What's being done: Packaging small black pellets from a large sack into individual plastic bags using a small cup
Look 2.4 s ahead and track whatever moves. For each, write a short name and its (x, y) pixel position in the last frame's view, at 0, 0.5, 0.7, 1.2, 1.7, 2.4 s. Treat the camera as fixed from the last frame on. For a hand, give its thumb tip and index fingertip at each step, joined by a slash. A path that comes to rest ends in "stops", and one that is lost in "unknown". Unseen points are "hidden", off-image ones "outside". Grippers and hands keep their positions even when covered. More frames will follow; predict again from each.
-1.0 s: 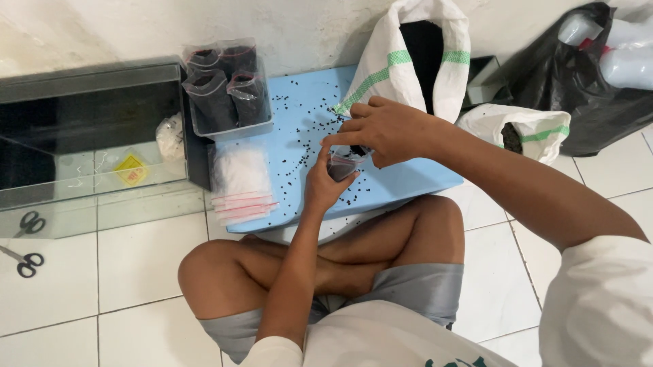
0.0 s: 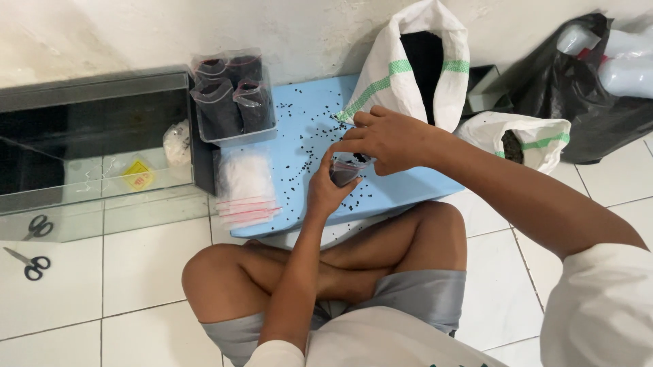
small clear plastic cup: (365, 151) (364, 151) (364, 150) (363, 152) (399, 153) (387, 169)
right hand: (379, 162)/(335, 149) (379, 162)/(336, 150) (378, 160)/(336, 151) (378, 163)/(336, 151) (387, 177)/(395, 122) (389, 181)/(392, 154)

